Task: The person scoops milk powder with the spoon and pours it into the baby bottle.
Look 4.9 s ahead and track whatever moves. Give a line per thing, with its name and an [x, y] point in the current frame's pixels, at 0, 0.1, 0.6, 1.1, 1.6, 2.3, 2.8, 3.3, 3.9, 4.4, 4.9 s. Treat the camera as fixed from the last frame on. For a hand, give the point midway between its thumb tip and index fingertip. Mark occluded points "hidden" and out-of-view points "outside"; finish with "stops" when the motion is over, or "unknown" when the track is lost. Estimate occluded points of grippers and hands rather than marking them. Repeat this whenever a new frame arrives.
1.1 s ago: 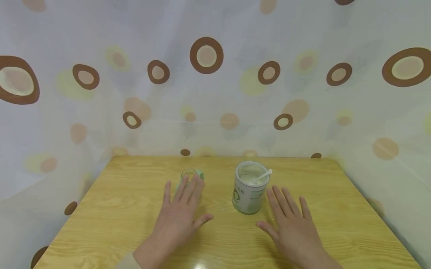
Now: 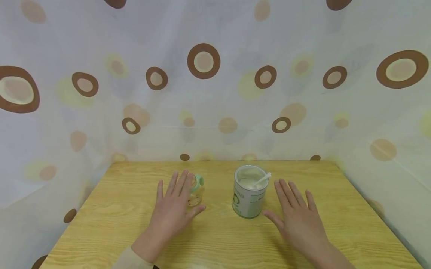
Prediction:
clear baby bottle with green handles: [192, 189] [192, 189] [192, 189] [192, 189] [192, 189] [191, 189] [191, 190] [199, 193] [207, 198] [212, 202] [213, 203]
right hand: [272, 194] [273, 193] [274, 188] [273, 182] [272, 177] [272, 171] [270, 172] [270, 173] [268, 174] [264, 177] [263, 179]

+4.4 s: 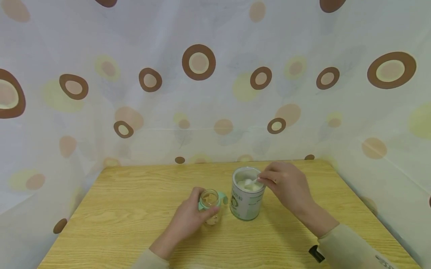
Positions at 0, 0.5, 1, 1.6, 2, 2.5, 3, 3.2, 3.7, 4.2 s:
right hand: [262, 178] [260, 181] [260, 182] [257, 185] [257, 185] [257, 183] [258, 183] [260, 180] [267, 176] [274, 177]

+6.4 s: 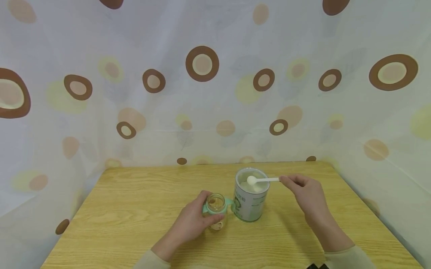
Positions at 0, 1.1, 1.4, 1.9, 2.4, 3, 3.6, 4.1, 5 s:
white plastic measuring spoon: [264, 180] [263, 178] [260, 178] [252, 183] [245, 190] [238, 196] [235, 202] [233, 204] [231, 207]
right hand: [281, 177] [281, 177] [279, 178] [271, 182] [265, 188] [258, 193] [254, 197] [251, 201] [249, 207]

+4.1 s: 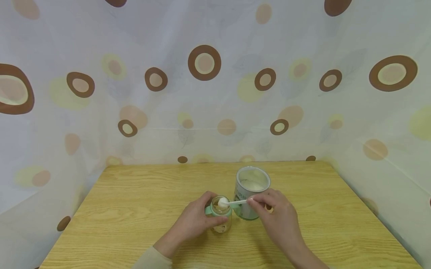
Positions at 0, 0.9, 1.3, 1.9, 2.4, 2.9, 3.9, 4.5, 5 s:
white plastic measuring spoon: [234, 203] [233, 204] [233, 205] [233, 204] [238, 198] [247, 187] [267, 172] [262, 177] [259, 177]
right hand: [251, 199] [250, 205] [250, 206] [251, 204] [256, 198] [269, 189] [286, 172] [275, 177] [270, 177]

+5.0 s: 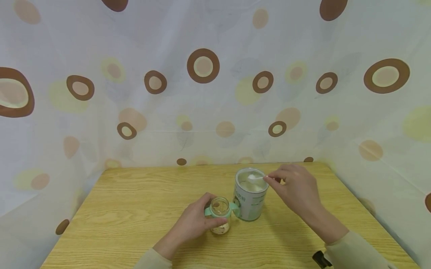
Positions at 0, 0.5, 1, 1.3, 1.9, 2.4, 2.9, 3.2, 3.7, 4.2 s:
white plastic measuring spoon: [258, 178] [256, 180] [254, 183] [254, 184] [253, 186] [252, 187] [253, 187] [253, 187] [255, 187] [259, 184]
right hand: [269, 178] [265, 181] [262, 182] [261, 182] [259, 184] [258, 186] [258, 187] [259, 187] [259, 182] [269, 179]

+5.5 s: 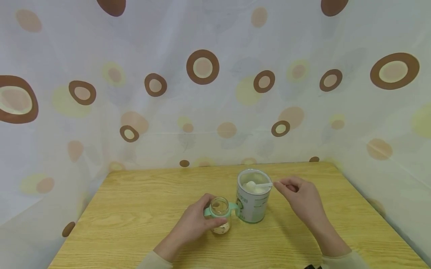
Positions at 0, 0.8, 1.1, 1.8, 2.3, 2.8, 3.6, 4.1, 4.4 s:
white plastic measuring spoon: [261, 185] [262, 185] [262, 184] [264, 182] [263, 182] [264, 181] [262, 180] [256, 183] [250, 188]
right hand: [277, 181] [278, 181] [279, 180] [281, 179] [281, 180] [281, 179] [281, 179] [277, 185] [273, 189]

